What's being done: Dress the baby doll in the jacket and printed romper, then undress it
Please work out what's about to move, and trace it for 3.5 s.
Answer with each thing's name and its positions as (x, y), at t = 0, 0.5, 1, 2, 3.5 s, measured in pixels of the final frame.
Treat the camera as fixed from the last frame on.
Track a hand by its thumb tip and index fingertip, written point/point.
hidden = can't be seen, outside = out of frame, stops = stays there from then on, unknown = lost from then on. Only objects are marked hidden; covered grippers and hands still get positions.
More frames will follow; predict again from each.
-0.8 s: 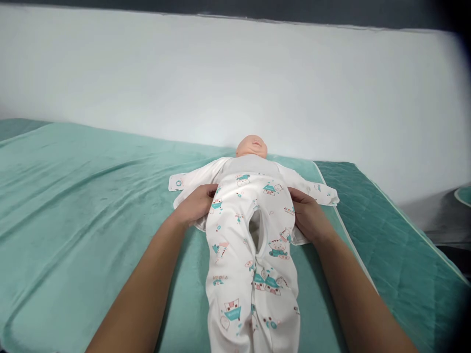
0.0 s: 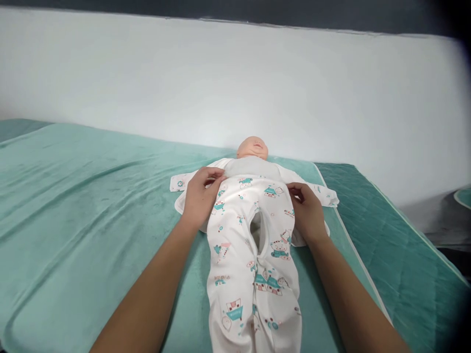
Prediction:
white printed romper pants: (252, 258) (253, 261) (251, 257) (252, 244) (249, 242)
left hand: (225, 178)/(226, 175) (237, 185)/(243, 182) (237, 172)/(235, 173) (239, 166)/(239, 168) (226, 185)/(232, 167)
right hand: (287, 193)/(285, 187) (282, 193)/(281, 190) (273, 194)/(275, 194) (269, 174)/(272, 178) (282, 187)/(273, 177)

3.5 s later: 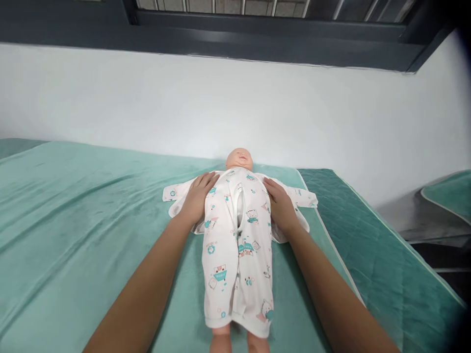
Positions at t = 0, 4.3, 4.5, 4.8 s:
right hand: (266, 193)/(258, 184) (258, 196)/(256, 193) stops

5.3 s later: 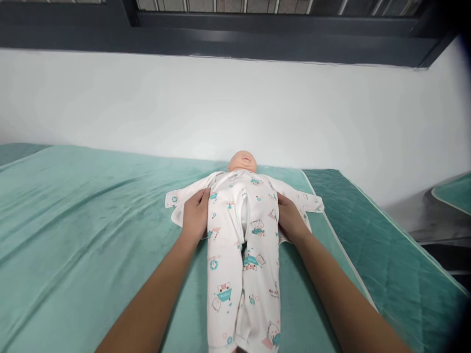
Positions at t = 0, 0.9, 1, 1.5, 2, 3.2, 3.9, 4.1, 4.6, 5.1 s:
white printed romper pants: (244, 252) (242, 247) (241, 248) (244, 250) (245, 251) (243, 265) (241, 276) (242, 280) (242, 261) (244, 289)
left hand: (210, 190)/(216, 199) (222, 177)/(217, 182) (220, 174)/(215, 180) (221, 180)/(230, 173) (216, 201)/(220, 185) outside outside outside outside outside
right hand: (265, 201)/(261, 193) (263, 180)/(267, 188) (263, 176)/(267, 185) (263, 177)/(258, 178) (282, 210)/(278, 197) outside outside outside/(283, 351) outside outside

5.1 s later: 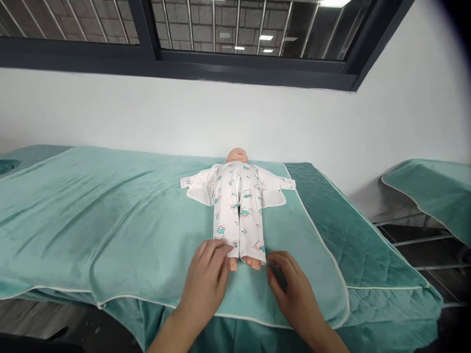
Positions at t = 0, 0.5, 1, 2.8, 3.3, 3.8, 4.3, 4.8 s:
white printed romper pants: (238, 211) (237, 209) (238, 213) (238, 195) (239, 195) (236, 205) stops
left hand: (226, 260)/(236, 250) (217, 254)/(221, 257) (202, 245)/(209, 240) (228, 197)/(230, 192) (223, 204)/(225, 200) (219, 213)/(226, 210) (210, 213)/(214, 219) (195, 192)/(189, 188)
right hand: (271, 270)/(266, 261) (242, 255)/(236, 255) (262, 242)/(254, 232) (249, 211)/(243, 202) (249, 210)/(244, 199) unknown

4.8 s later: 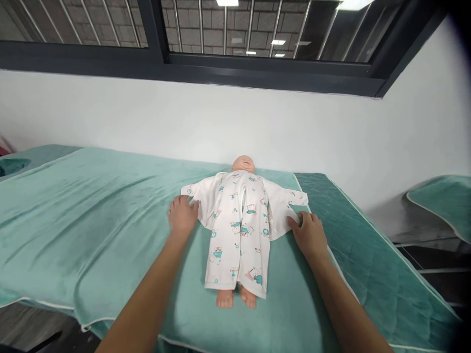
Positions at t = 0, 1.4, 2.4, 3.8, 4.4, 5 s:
white printed romper pants: (239, 231) (239, 231) (239, 231) (239, 231) (239, 231) (237, 252)
white printed baby jacket: (275, 204) (243, 196) (241, 201) stops
left hand: (196, 203)/(191, 198) (227, 222)/(225, 213) (200, 203)/(198, 192) (191, 185)/(190, 182) (193, 198)/(187, 188) (210, 291)/(212, 289)
right hand: (289, 218)/(295, 214) (265, 221)/(263, 217) (249, 223)/(248, 203) (308, 203)/(308, 197) (293, 246)/(293, 233) (241, 287)/(232, 279)

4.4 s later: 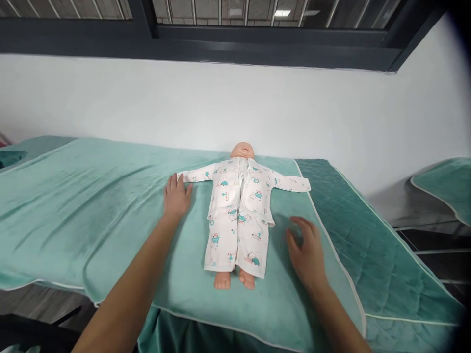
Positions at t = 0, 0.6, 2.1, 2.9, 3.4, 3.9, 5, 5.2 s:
left hand: (190, 186)/(183, 177) (209, 273)/(211, 271) (228, 283)/(231, 265) (207, 234)/(206, 223) (225, 189)/(226, 189) (216, 181)/(214, 181) (242, 154)/(242, 156) (243, 154)/(242, 158)
right hand: (290, 231)/(290, 218) (237, 268)/(229, 262) (263, 286)/(260, 283) (280, 245)/(278, 237) (263, 183)/(261, 183) (269, 182)/(271, 187) (244, 153)/(245, 160) (245, 155)/(245, 161)

